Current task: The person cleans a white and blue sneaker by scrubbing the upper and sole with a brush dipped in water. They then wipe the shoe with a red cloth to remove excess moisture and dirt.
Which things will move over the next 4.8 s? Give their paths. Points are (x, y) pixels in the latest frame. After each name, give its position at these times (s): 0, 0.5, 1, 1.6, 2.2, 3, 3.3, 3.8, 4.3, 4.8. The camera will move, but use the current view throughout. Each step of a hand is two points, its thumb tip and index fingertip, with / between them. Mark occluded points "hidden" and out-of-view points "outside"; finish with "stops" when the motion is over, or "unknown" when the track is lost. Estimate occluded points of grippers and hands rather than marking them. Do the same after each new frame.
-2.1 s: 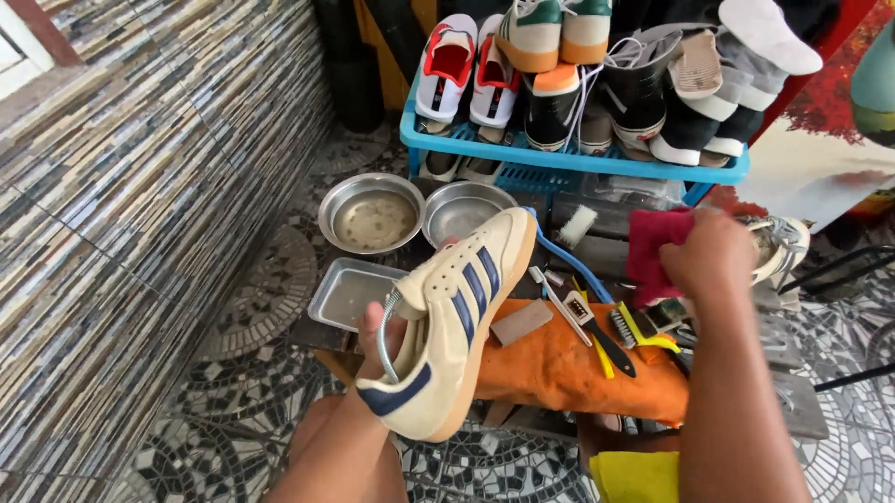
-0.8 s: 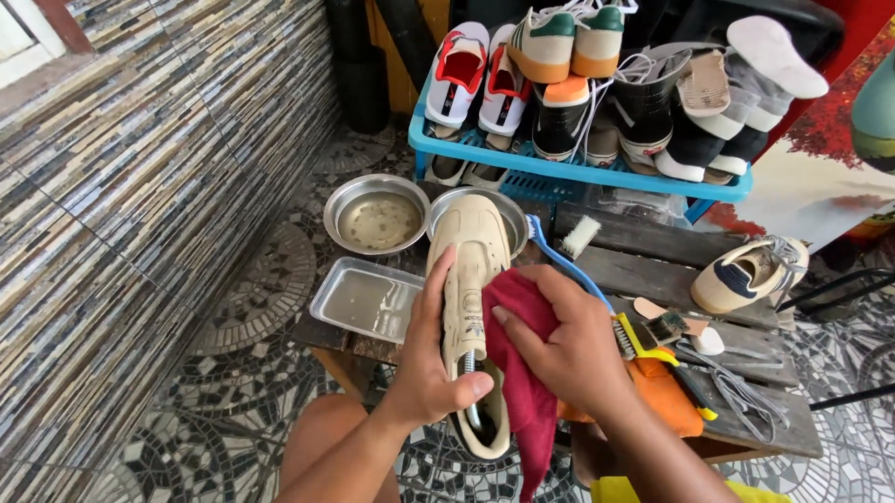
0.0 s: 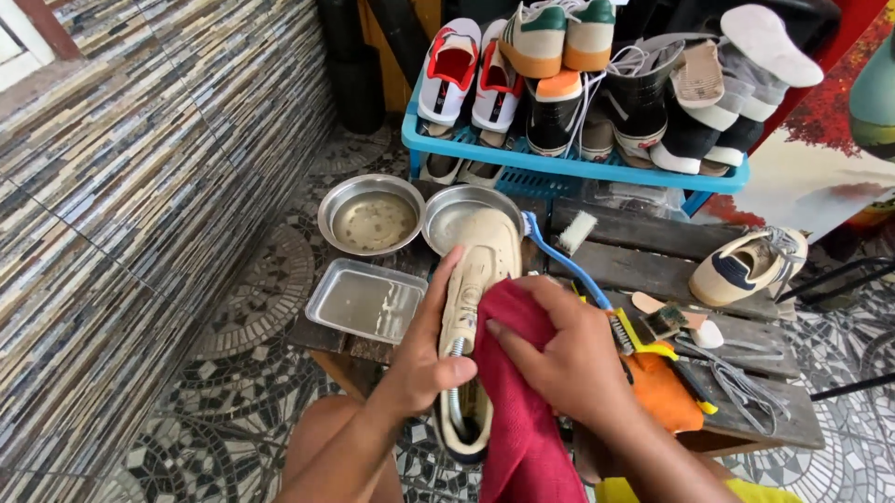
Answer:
cream sneaker with navy stripes, unlaced: (473, 328) (465, 345) (472, 341) (452, 336) (442, 335) (465, 339) (460, 346) (431, 370) stops
red cloth: (520, 391) (524, 286) (546, 392) (632, 378) (583, 387) (615, 397) (613, 400) (571, 332) (562, 358) (594, 348)
wooden block brush: (524, 327) (524, 327) (524, 327) (524, 327) (516, 328) (552, 323) (556, 324) hidden hidden hidden
left hand: (473, 362)/(464, 250) (445, 333)/(472, 257) (465, 366)/(468, 254) (445, 365)/(444, 264) (417, 364)/(446, 269) (443, 370)/(478, 287) (448, 361)/(471, 291) (535, 376)/(515, 289) (503, 339)/(503, 282) (486, 389)/(490, 323)
right hand: (494, 326)/(503, 292) (517, 316)/(513, 293) (508, 312)/(509, 284) (602, 321)/(583, 290) (553, 373)/(517, 358) (585, 368)/(562, 344) (584, 369)/(567, 349) (614, 306)/(612, 287) (618, 300)/(593, 257) (737, 309)/(715, 257)

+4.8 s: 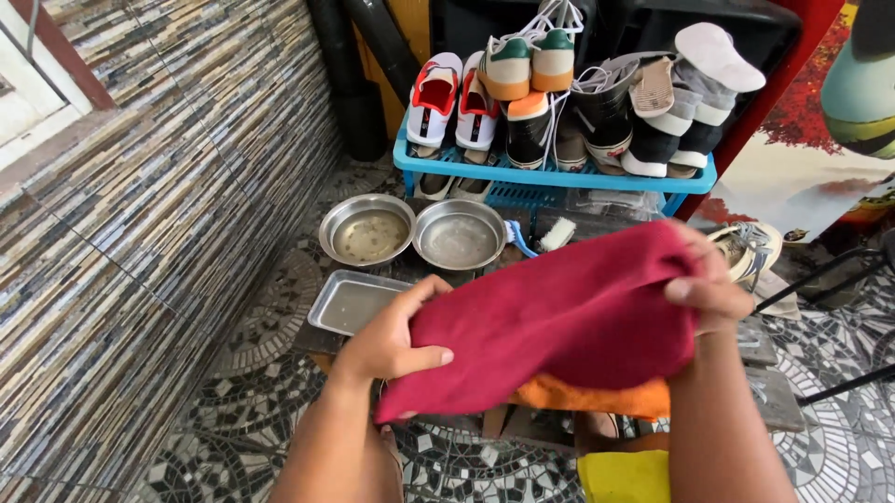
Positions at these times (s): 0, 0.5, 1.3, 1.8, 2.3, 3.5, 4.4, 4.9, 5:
red cloth: (548, 324) (528, 271) (552, 353) (521, 373) (484, 329) (486, 313) (487, 298) (494, 286) (499, 284)
left hand: (457, 366)/(461, 309) (436, 308)/(438, 266) (493, 361)/(511, 344) (386, 336)/(382, 321) (366, 258)/(357, 232) (371, 293)/(364, 271) (348, 259)/(345, 250) (353, 252)/(346, 231) (351, 246)/(345, 239)
right hand: (667, 281)/(643, 236) (598, 255)/(591, 201) (616, 301)/(592, 204) (636, 303)/(658, 238) (648, 339)/(638, 279) (626, 272)/(611, 259) (646, 271)/(636, 244) (664, 252)/(655, 235) (670, 249)/(662, 233)

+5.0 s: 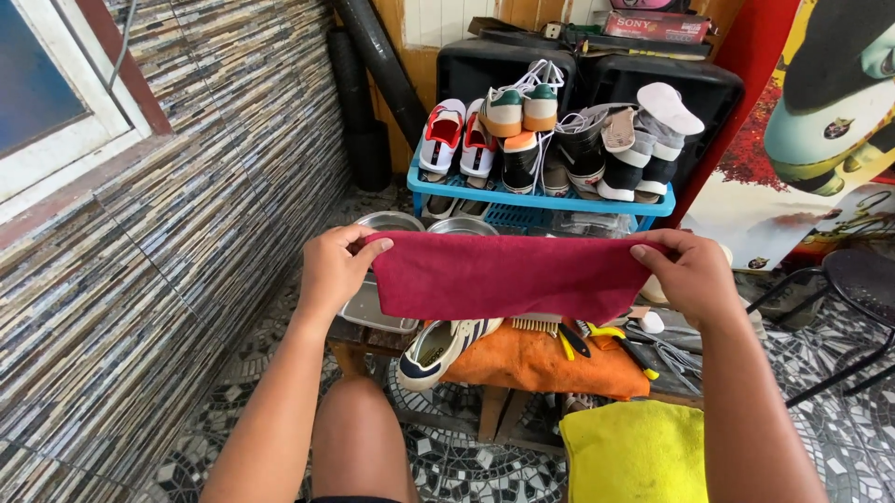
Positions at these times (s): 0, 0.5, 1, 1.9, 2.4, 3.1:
red cloth: (506, 275) (521, 267) (547, 272) (499, 342) (468, 287) (506, 293)
left hand: (388, 243)/(383, 238) (384, 226)/(380, 224) (374, 255)/(365, 246) (502, 279)/(495, 252) (471, 226)/(456, 214) (448, 225)/(439, 216)
right hand: (639, 248)/(632, 237) (683, 217)/(674, 223) (778, 252)/(754, 244) (508, 271)/(514, 238) (496, 346)/(514, 303) (558, 271)/(552, 258)

